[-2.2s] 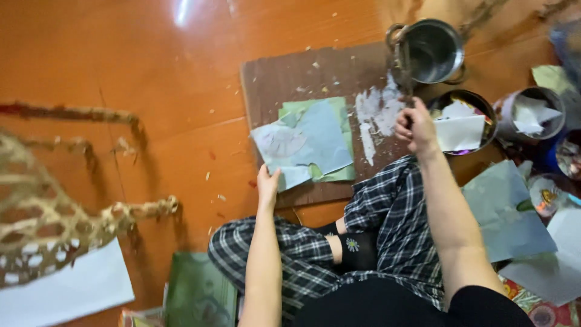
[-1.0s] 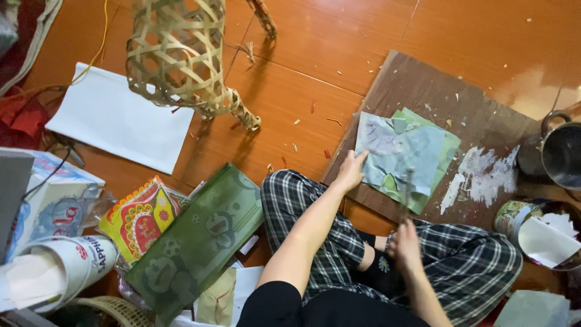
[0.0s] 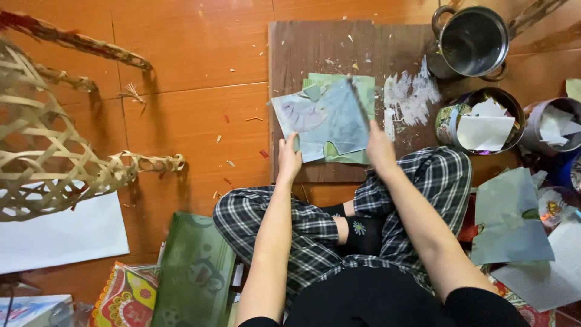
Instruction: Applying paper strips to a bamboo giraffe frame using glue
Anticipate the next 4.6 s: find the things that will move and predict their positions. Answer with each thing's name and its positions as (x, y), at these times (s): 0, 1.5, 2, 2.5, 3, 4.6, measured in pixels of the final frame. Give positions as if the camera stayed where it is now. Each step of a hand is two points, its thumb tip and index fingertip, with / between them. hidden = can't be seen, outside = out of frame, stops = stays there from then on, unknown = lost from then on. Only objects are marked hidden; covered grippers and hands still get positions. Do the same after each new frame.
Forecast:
woven bamboo giraffe frame: (32, 127) (32, 127) (32, 127) (32, 127) (32, 127) (12, 54)
blue-gray notched paper sheet: (321, 122) (320, 118) (321, 121) (321, 123) (322, 117) (410, 74)
long dark glue brush: (360, 104) (302, 129) (334, 123) (361, 131) (385, 126) hidden
left hand: (300, 153)/(297, 133) (295, 144)/(290, 143) (296, 144)/(291, 142) (295, 146)/(293, 145) (295, 143)/(292, 141) (13, 76)/outside
right hand: (369, 137)/(367, 119) (316, 152)/(313, 144) (350, 148)/(346, 142) (373, 159)/(373, 152) (384, 141)/(380, 139) (454, 78)/(449, 70)

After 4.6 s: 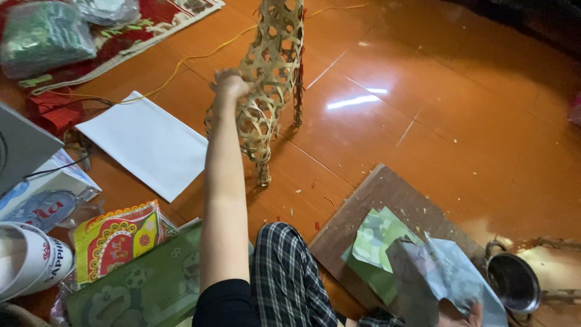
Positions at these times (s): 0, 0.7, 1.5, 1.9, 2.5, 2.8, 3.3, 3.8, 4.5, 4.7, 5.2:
woven bamboo giraffe frame: (263, 77) (315, 180) (348, 187) (359, 213) (345, 209) (345, 207) (338, 207) (339, 209) (336, 212) (343, 213) (332, 213)
blue-gray notched paper sheet: (447, 277) (494, 298) outside (463, 290) (392, 234) (398, 233) (385, 233) (387, 237) (383, 239) (386, 234) (379, 236)
left hand: (255, 83)/(240, 80) (311, 186)/(311, 180) (353, 182)/(349, 165) (364, 254)/(368, 255) (350, 211)/(354, 197) (368, 221)/(370, 190) (366, 211)/(363, 204) (370, 207)/(372, 206) (371, 206)/(370, 204) (353, 203)/(344, 195) (331, 245)/(329, 252)
right hand: (480, 308)/(478, 299) outside/(513, 310) outside (422, 307)/(432, 297) (364, 258)/(362, 221) (367, 259)/(367, 223) (372, 258)/(371, 233) (445, 226)/(439, 238) (384, 251)/(398, 226) (378, 250)/(393, 224) (366, 253)/(385, 226)

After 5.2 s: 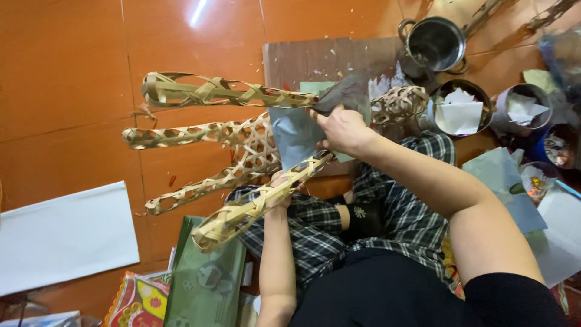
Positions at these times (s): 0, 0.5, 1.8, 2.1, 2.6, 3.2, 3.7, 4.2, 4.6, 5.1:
woven bamboo giraffe frame: (268, 141) (259, 140) (274, 136) (273, 137) (261, 140) (261, 133) (257, 122) (264, 123) (263, 119) (260, 117)
blue-gray notched paper sheet: (313, 123) (312, 126) (319, 123) (318, 123) (321, 121) (323, 117) (308, 104) (302, 87) (302, 86) (299, 82)
left hand: (291, 164)/(295, 169) (292, 139)/(293, 133) (306, 104)/(309, 96) (309, 103)/(309, 98) (299, 121)/(298, 113) (303, 110)/(306, 112) (291, 93)/(292, 99) (309, 122)/(304, 103) (330, 129)/(309, 117) (335, 138)/(330, 125)
right hand: (317, 145)/(311, 110) (320, 146)/(316, 113) (320, 148)/(312, 114) (319, 146)/(310, 112) (321, 147)/(314, 114) (320, 139)/(308, 105) (312, 102)/(307, 78) (310, 67)/(313, 43) (307, 64)/(310, 41) (307, 64)/(307, 42)

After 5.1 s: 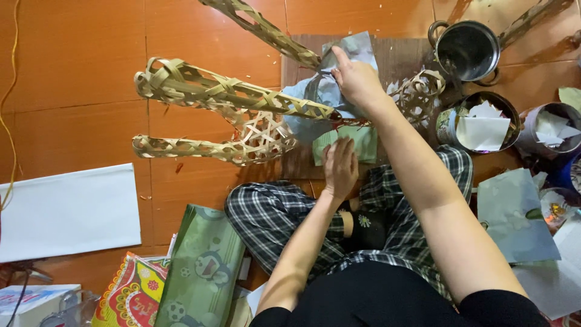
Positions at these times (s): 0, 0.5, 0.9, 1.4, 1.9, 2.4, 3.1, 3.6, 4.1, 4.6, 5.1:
woven bamboo giraffe frame: (280, 123) (277, 125) (281, 139) (289, 134) (288, 135) (285, 136) (281, 135) (285, 101) (279, 79) (266, 86) (268, 93)
blue-gray notched paper sheet: (324, 89) (326, 117) (337, 140) (341, 140) (343, 139) (335, 146) (342, 144) (371, 94) (308, 57) (272, 58) (276, 74)
left hand: (355, 151)/(352, 137) (302, 139)/(305, 130) (332, 134)/(336, 114) (337, 133)/(335, 113) (338, 132)/(333, 120) (331, 138)/(326, 118) (328, 131)/(333, 117) (315, 89)/(320, 70) (234, 34)/outside (180, 28)/outside (167, 25)/(201, 4)
right hand: (334, 71)/(338, 47) (332, 108)/(331, 80) (359, 134)/(354, 118) (352, 108)/(355, 116) (358, 117)/(361, 106) (328, 147)/(325, 112) (354, 90)/(333, 88) (302, 102)/(325, 51) (356, 99)/outside (392, 112)/(400, 54) (349, 89)/(348, 68)

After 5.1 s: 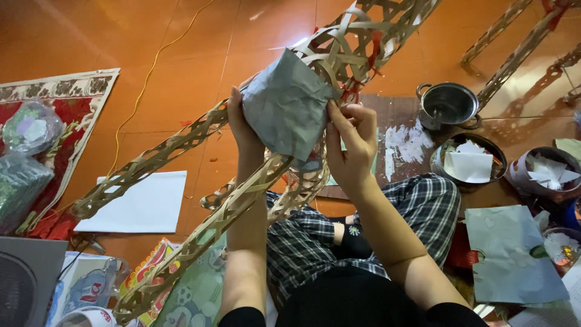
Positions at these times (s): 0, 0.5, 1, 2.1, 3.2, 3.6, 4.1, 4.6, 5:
woven bamboo giraffe frame: (290, 132) (250, 95) (279, 158) (251, 138) stops
blue-gray notched paper sheet: (286, 107) (193, 93) (259, 160) (233, 139) stops
long dark glue brush: (436, 121) hidden hidden hidden (436, 159) (423, 145) (353, 183) (360, 237) (373, 222)
green cartoon-print paper sheet: hidden hidden hidden (322, 164) (327, 195) (327, 197) (335, 200) (349, 196) (351, 196)
left hand: (230, 81)/(252, 73) (206, 118)/(180, 103) (238, 163)/(241, 156) (318, 185)/(320, 183) (324, 218)/(317, 214) (330, 220)/(326, 216) (339, 222)/(339, 220) stops
right hand: (331, 118)/(326, 103) (348, 184)/(324, 171) (352, 223)/(340, 220) (375, 232)/(371, 231) (443, 173)/(440, 169) (429, 165)/(425, 159) (370, 209)/(360, 192) (374, 257)/(367, 243) (393, 251)/(386, 235)

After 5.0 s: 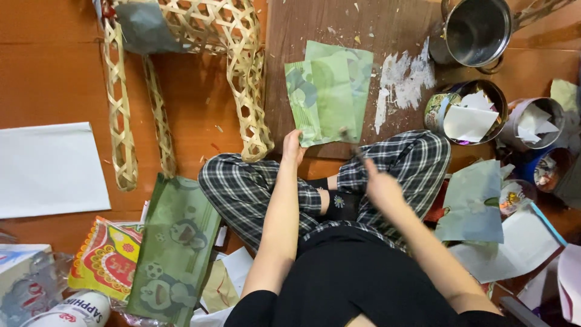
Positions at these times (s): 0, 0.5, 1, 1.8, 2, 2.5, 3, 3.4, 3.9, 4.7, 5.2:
woven bamboo giraffe frame: (183, 23) (183, 23) (183, 23) (183, 23) (205, 48) (229, 33) (248, 48) (246, 47) (247, 47) (243, 66) (226, 59)
blue-gray notched paper sheet: (145, 27) (145, 27) (145, 27) (176, 35) (183, 37) (199, 42) (213, 55) (212, 55) (217, 58) (205, 71) (193, 69)
long dark glue brush: (354, 148) (315, 88) (472, 62) (473, 71) stops
green cartoon-print paper sheet: (321, 100) (316, 101) (320, 106) (378, 140) (387, 160) (331, 157) (328, 107) (323, 107) (318, 105) (315, 78) (298, 101)
left hand: (302, 128)/(304, 126) (298, 129)/(299, 130) (302, 130)/(309, 128) (236, 92)/(232, 86) (258, 92)/(262, 83) (287, 104)/(294, 91) (300, 85)/(300, 95) (301, 82)/(301, 93) (301, 81)/(301, 91) (319, 97)/(294, 78) (312, 103)/(296, 87)
right hand: (367, 177)/(361, 157) (325, 117)/(321, 104) (461, 90)/(465, 78) (376, 160)/(364, 153) (394, 175)/(379, 170) (313, 105)/(318, 108) (327, 45)/(338, 52) (326, 48)/(332, 39) (300, 84)/(330, 51) (316, 81)/(314, 92) (335, 136)/(317, 144)

